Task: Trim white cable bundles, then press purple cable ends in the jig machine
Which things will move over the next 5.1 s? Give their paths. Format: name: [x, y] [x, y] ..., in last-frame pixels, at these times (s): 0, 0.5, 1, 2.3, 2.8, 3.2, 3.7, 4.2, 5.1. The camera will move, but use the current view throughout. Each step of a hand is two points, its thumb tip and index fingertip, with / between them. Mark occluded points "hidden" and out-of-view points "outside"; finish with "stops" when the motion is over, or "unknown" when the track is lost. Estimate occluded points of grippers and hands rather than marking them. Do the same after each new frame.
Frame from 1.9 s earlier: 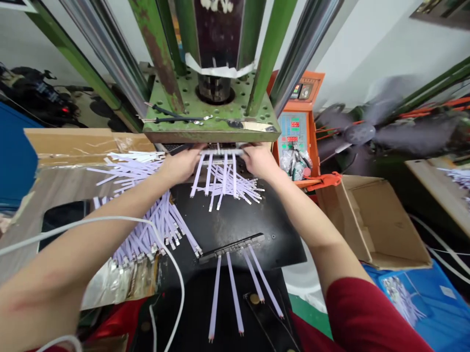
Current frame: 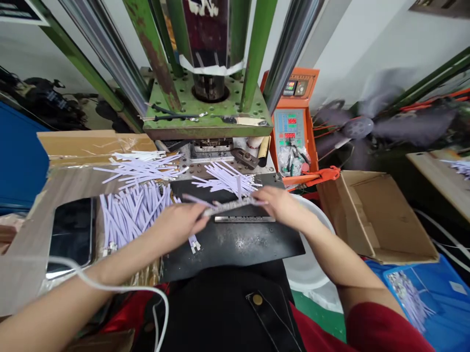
slotted metal jig bar: [245, 219] [245, 219] [245, 219] [245, 219] [245, 219] [243, 233] [217, 261] [224, 257] [221, 255]
set of four purple cables: [229, 197] [221, 177] [215, 162] stops
set of four purple cables: hidden hidden hidden hidden hidden hidden [183, 222] [208, 215] [222, 287]

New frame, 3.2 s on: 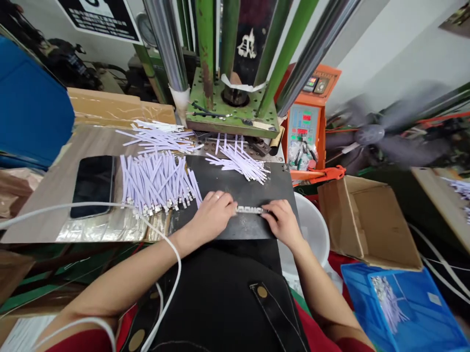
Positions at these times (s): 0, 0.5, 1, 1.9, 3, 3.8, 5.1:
slotted metal jig bar: [248, 209] [222, 228] [230, 224] [227, 223] [232, 223] [226, 223] [226, 223]
set of four purple cables: hidden [197, 188] [225, 180] [228, 243] [230, 250] stops
small loose bunch of purple cables: hidden hidden hidden hidden hidden [199, 178] [211, 180]
left hand: [233, 208]/[232, 207] [200, 229]/[204, 223] [226, 199]/[226, 201] [215, 223]/[221, 224] [213, 223]/[216, 224] [192, 202]/[199, 202] unknown
right hand: [262, 211]/[259, 208] [203, 204]/[204, 195] [228, 201]/[232, 202] [235, 228]/[231, 231] [247, 225]/[244, 221] [216, 193]/[216, 190] unknown

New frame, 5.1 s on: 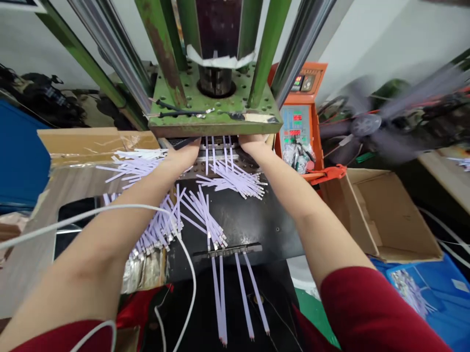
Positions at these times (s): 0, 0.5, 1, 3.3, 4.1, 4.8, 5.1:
slotted metal jig bar: hidden [231, 154] [257, 218] [262, 213] stops
slotted metal jig bar: [231, 251] [231, 251] [231, 251] [220, 147] [222, 146] hidden hidden
set of four purple cables: hidden [228, 174] [321, 199] hidden hidden hidden hidden
set of four purple cables: [234, 295] [234, 295] [234, 295] [219, 159] [218, 164] stops

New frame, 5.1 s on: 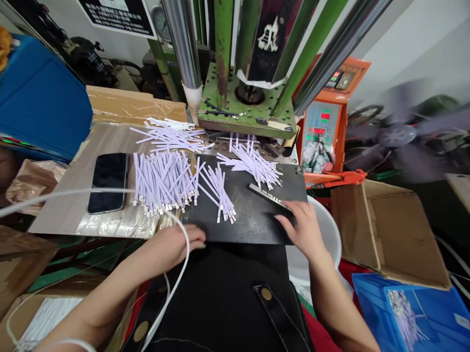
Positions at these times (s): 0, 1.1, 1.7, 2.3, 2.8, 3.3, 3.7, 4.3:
slotted metal jig bar: [272, 198] [235, 215] [247, 214] [239, 217] [243, 218] [242, 217] [241, 217] [234, 217]
set of four purple cables: hidden hidden [254, 217] [248, 231] [246, 223] [245, 233] stops
left hand: [200, 238]/[202, 241] [199, 204]/[197, 198] [230, 218]/[234, 219] [224, 217]/[231, 211] [239, 204]/[248, 192] [221, 218]/[223, 220] [224, 220]/[230, 222] [199, 207]/[210, 204]
right hand: [277, 217]/[277, 208] [233, 193]/[231, 186] [259, 212]/[258, 211] [252, 223]/[245, 224] [250, 204]/[244, 206] [263, 216]/[256, 216] [260, 226]/[249, 224] [232, 200]/[224, 188]

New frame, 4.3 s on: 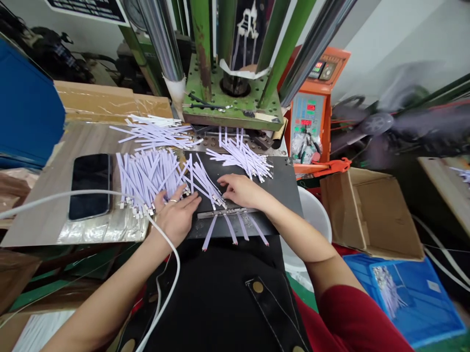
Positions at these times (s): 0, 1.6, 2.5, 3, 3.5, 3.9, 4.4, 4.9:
slotted metal jig bar: [228, 212] [228, 212] [228, 212] [228, 212] [228, 212] [228, 212] [229, 164] [229, 124]
slotted metal jig bar: hidden [231, 122] [252, 189] stops
set of four purple cables: [231, 136] [234, 122] [232, 119] [231, 117] hidden hidden hidden hidden
set of four purple cables: [236, 229] [236, 229] [236, 229] [236, 229] [236, 229] [230, 227] [229, 171] [229, 135]
left hand: [190, 204]/[202, 200] [218, 129]/[220, 125] [229, 112]/[231, 117] [227, 127]/[225, 133] [237, 164]/[243, 154] [198, 221]/[199, 220] unknown
right hand: [224, 194]/[215, 183] [261, 131]/[254, 125] [230, 108]/[237, 109] [242, 107]/[241, 113] [316, 187]/[321, 185] [255, 210]/[247, 207] unknown

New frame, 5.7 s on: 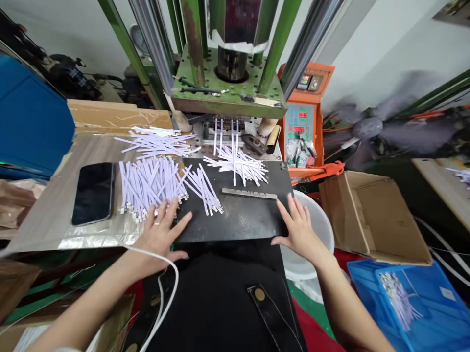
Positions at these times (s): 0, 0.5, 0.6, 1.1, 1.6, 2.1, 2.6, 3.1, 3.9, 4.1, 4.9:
slotted metal jig bar: [250, 194] [250, 194] [250, 194] [250, 194] [248, 194] [225, 223] [229, 223] [229, 223] [236, 222] [235, 222] [228, 221]
set of four purple cables: hidden hidden hidden hidden hidden hidden hidden [197, 185] [242, 240] [244, 242] [250, 242]
small loose bunch of purple cables: [203, 189] [203, 189] [203, 189] [203, 189] [203, 189] [203, 189] [210, 188] [214, 190] [210, 187] stops
left hand: [181, 239]/[192, 209] [174, 240]/[184, 209] [174, 240]/[185, 209] [178, 239]/[184, 212] [228, 193]/[231, 190] [203, 218]/[206, 217] [207, 211]/[208, 212] [208, 207]/[207, 196] [222, 223]/[228, 226] [220, 223]/[228, 225] [211, 212]/[215, 205]
right hand: [270, 231]/[273, 202] [283, 228]/[280, 206] [283, 228]/[279, 206] [280, 231]/[280, 206] [264, 197]/[262, 191] [223, 214]/[227, 202] [239, 197]/[235, 196] [238, 196]/[236, 199] [247, 225]/[243, 230] [246, 226]/[241, 231] [251, 223]/[244, 228]

